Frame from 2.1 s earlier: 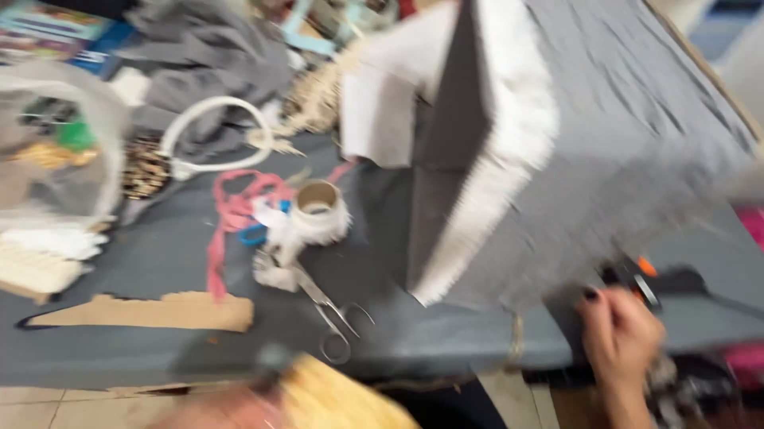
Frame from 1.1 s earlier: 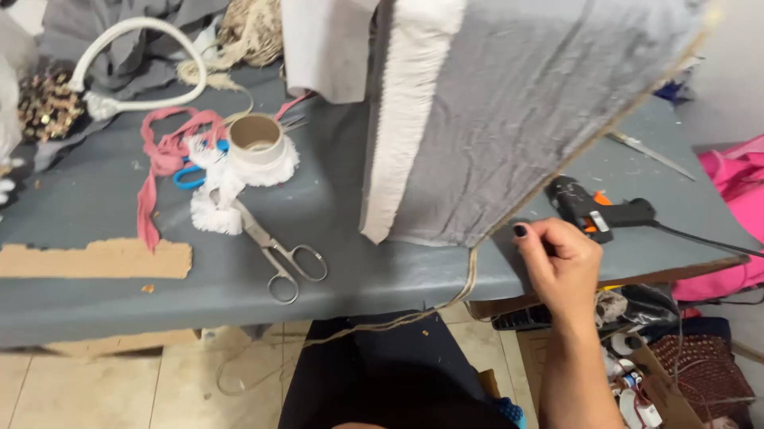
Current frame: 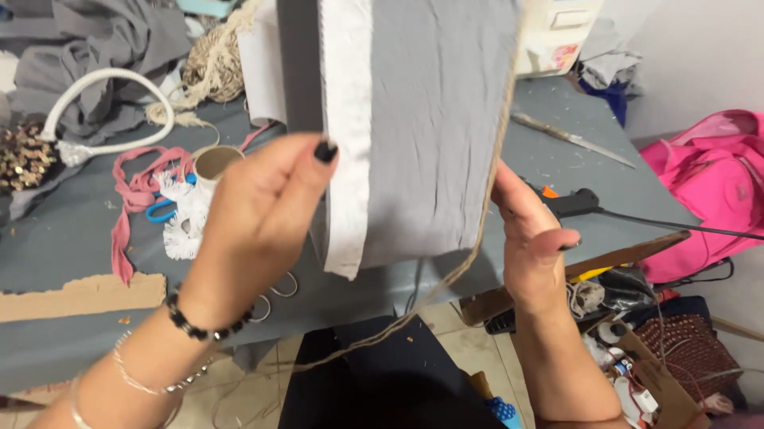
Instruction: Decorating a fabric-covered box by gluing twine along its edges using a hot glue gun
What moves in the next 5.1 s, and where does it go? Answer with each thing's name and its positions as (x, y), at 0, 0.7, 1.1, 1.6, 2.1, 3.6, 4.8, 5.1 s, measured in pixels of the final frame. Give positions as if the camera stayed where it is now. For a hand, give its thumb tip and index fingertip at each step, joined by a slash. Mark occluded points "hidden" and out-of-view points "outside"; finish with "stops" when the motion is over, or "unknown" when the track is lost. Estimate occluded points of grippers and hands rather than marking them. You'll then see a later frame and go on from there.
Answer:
gray fabric-covered box with white fringe: (412, 131) (344, 136) (353, 129) (368, 121) stops
jute twine: (468, 260) (423, 205) (430, 204) (438, 206) (477, 195) (458, 193) (462, 199) (463, 200)
black and orange hot glue gun: (567, 203) (567, 203) (567, 203) (567, 203) (567, 203) (562, 223) (561, 216) (550, 220)
left hand: (324, 153)/(315, 197) (156, 93)/(275, 99) (325, 252)/(316, 225) (387, 296)/(387, 264) (472, 310)/(482, 295) (393, 295)/(423, 275) (393, 300)/(427, 282) (395, 304)/(428, 286)
right hand: (573, 243)/(484, 157) (536, 212)/(447, 141) (503, 257)/(450, 176) (488, 197)/(471, 203) (481, 196)/(466, 202) (576, 197)/(562, 187) (577, 181)/(562, 181) (572, 187)/(557, 185)

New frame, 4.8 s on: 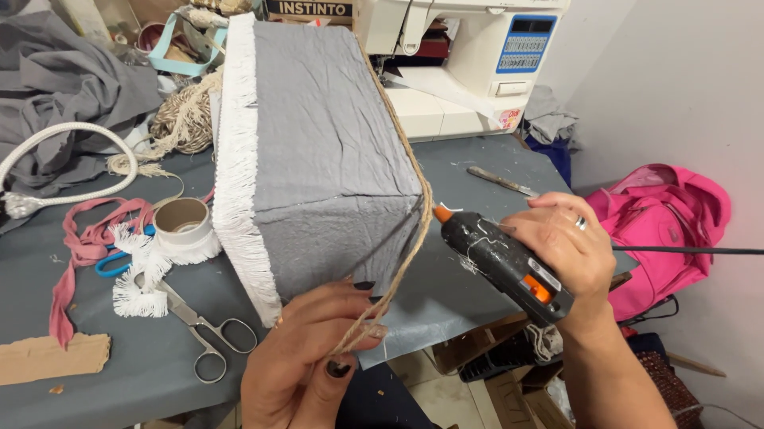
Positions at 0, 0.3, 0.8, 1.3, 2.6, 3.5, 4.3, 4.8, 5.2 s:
gray fabric-covered box with white fringe: (320, 173) (320, 173) (320, 173) (320, 173) (320, 173) (320, 173) (320, 173) (320, 173) (332, 194)
jute twine: (413, 250) (415, 251) (417, 252) (420, 256) (432, 257) (450, 260) (467, 258) (411, 266) (420, 263)
black and orange hot glue gun: (504, 265) (490, 270) (488, 270) (487, 267) (484, 273) (453, 291) (438, 296) (447, 302) (483, 317)
left hand: (340, 357)/(377, 335) (342, 361)/(379, 339) (344, 361)/(378, 339) (351, 362)/(385, 341) (364, 357)/(395, 344) (360, 360)/(395, 339) (365, 352)/(393, 330) (306, 359)/(280, 334) (274, 289)/(281, 288)
right hand: (515, 233)/(504, 232) (512, 238)/(500, 236) (509, 241)/(499, 240) (510, 234)/(502, 239) (504, 246)/(494, 257) (492, 264)/(485, 276) (479, 268)/(471, 279) (473, 281)/(461, 283) (491, 292)/(477, 292)

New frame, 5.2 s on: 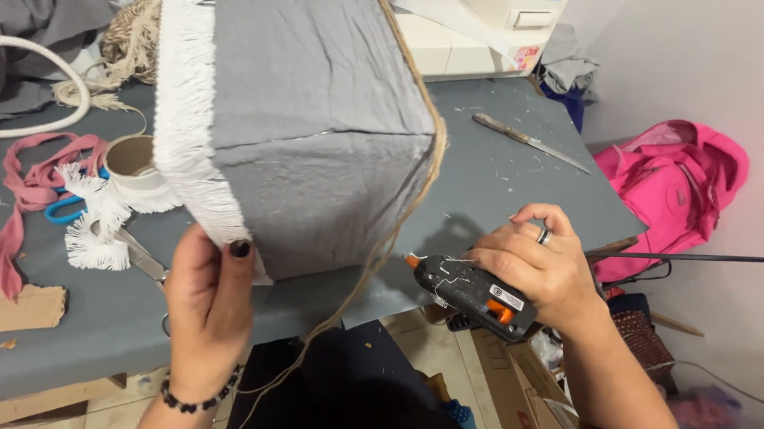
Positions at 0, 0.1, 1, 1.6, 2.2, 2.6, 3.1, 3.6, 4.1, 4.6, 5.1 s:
gray fabric-covered box with white fringe: (296, 133) (322, 134) (478, 105) stops
jute twine: (403, 220) (403, 220) (554, 223) (580, 226) (584, 232) (589, 233) (587, 233) (589, 234) (591, 232) (587, 231) (578, 232)
black and orange hot glue gun: (474, 296) (486, 302) (546, 308) (536, 308) (530, 313) (519, 311) (507, 315) (500, 315) (503, 312) (513, 312) (520, 316)
left hand: (237, 245)/(247, 243) (257, 239)/(266, 240) (420, 322)/(413, 293) (416, 310)/(426, 298) (406, 304)/(420, 298) (406, 306)/(417, 299) (406, 307)/(418, 299) (405, 306)/(416, 301) (404, 307)/(414, 300) (405, 308)/(416, 300) (406, 307)/(421, 301)
right hand: (485, 257)/(469, 254) (497, 265)/(484, 261) (561, 275)/(551, 275) (555, 268)/(544, 280) (557, 269)/(541, 287) (548, 269)/(531, 288) (531, 274)/(521, 292) (527, 275)/(529, 303) (538, 274)/(524, 292) (540, 274)/(523, 286) (550, 272)/(533, 291)

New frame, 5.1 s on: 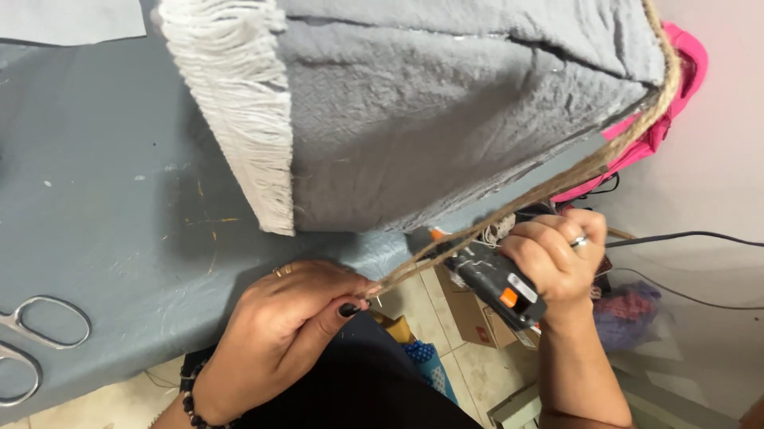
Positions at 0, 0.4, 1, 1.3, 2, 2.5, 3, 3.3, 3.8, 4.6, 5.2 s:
jute twine: (567, 179) (548, 174) (515, 157) (515, 136) (519, 172) (534, 187) outside outside outside (541, 100) (518, 111)
black and orange hot glue gun: (492, 281) (501, 273) (545, 164) (517, 138) (597, 159) stops
left hand: (350, 304)/(370, 289) (353, 306)/(370, 291) (385, 306)/(422, 265) (445, 286)/(465, 263) (446, 305)/(443, 285) (631, 159)/outside (596, 214)/outside (607, 173)/outside (674, 136)/outside (599, 169)/(727, 109) (591, 161)/(705, 118)
right hand: (527, 227)/(505, 248) (537, 220)/(515, 241) (529, 176)/(552, 146) (501, 161)/(528, 88) (494, 231)/(466, 228) (470, 237)/(442, 244) (461, 229)/(430, 249) (454, 225)/(428, 253) (451, 218)/(426, 242) (449, 219)/(435, 257) (439, 239)/(419, 275)

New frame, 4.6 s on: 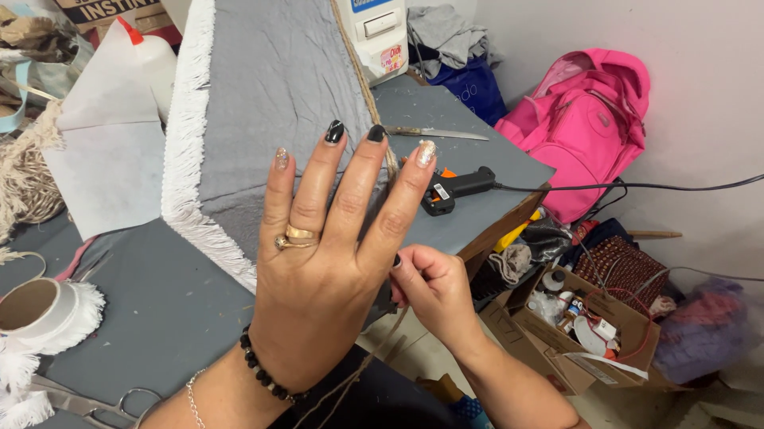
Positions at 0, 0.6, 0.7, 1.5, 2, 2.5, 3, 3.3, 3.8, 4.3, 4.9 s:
jute twine: (392, 167) (393, 175) (393, 175) (395, 170) (389, 189) (390, 190) (385, 197) (385, 203) (383, 204) (387, 209) (395, 217)
left hand: (391, 198)/(424, 154) (424, 191)/(427, 159) (424, 195)/(431, 162) (416, 238)/(442, 215) (435, 244)/(449, 225) (422, 248)/(452, 227) (414, 258)/(454, 238) (429, 267)/(455, 247) (422, 281)/(439, 255) (397, 298)/(412, 265) (289, 313)/(250, 290)
right hand: (394, 256)/(395, 287) (395, 273)/(394, 306) (395, 274)/(390, 301) (393, 289)/(401, 324) (399, 311)/(397, 301) (394, 300)/(398, 343) (404, 305)/(397, 334) (405, 305)/(400, 332) (409, 304)/(415, 323) (396, 291)/(402, 323) (407, 291)/(408, 275)

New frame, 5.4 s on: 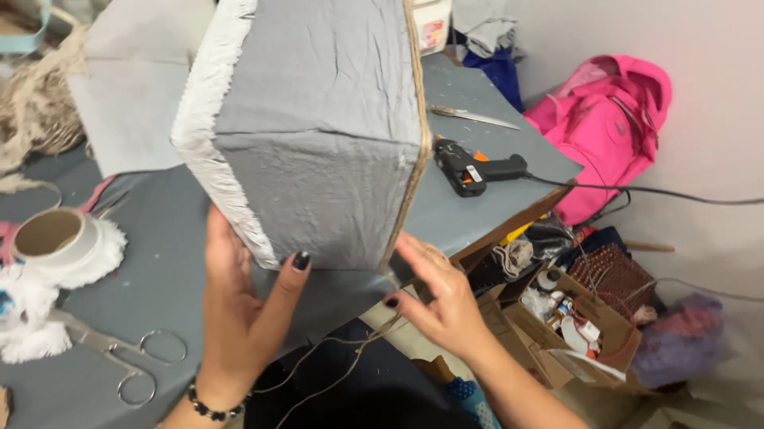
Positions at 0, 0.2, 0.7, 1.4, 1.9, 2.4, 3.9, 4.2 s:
gray fabric-covered box with white fringe: (304, 133) (246, 141) (235, 157) stops
jute twine: (409, 197) (356, 218) (317, 260) (309, 278) (315, 286) (304, 261) (318, 346) (346, 335)
silver metal scissors: (113, 348) (113, 348) (113, 348) (113, 348) (116, 343) (197, 349) (449, 368) (434, 361)
left hand: (298, 262)/(232, 183) (246, 267)/(175, 191) (238, 312)/(208, 299) (324, 335)/(319, 323) (348, 402)/(342, 370) outside (280, 398)/(288, 368) (308, 369)/(335, 362)
right hand: (389, 294)/(395, 240) (345, 330)/(355, 255) (351, 287)/(352, 254) (333, 269)/(340, 268) (119, 392)/(99, 364) (244, 351)/(212, 333) outside/(453, 378) outside/(448, 374)

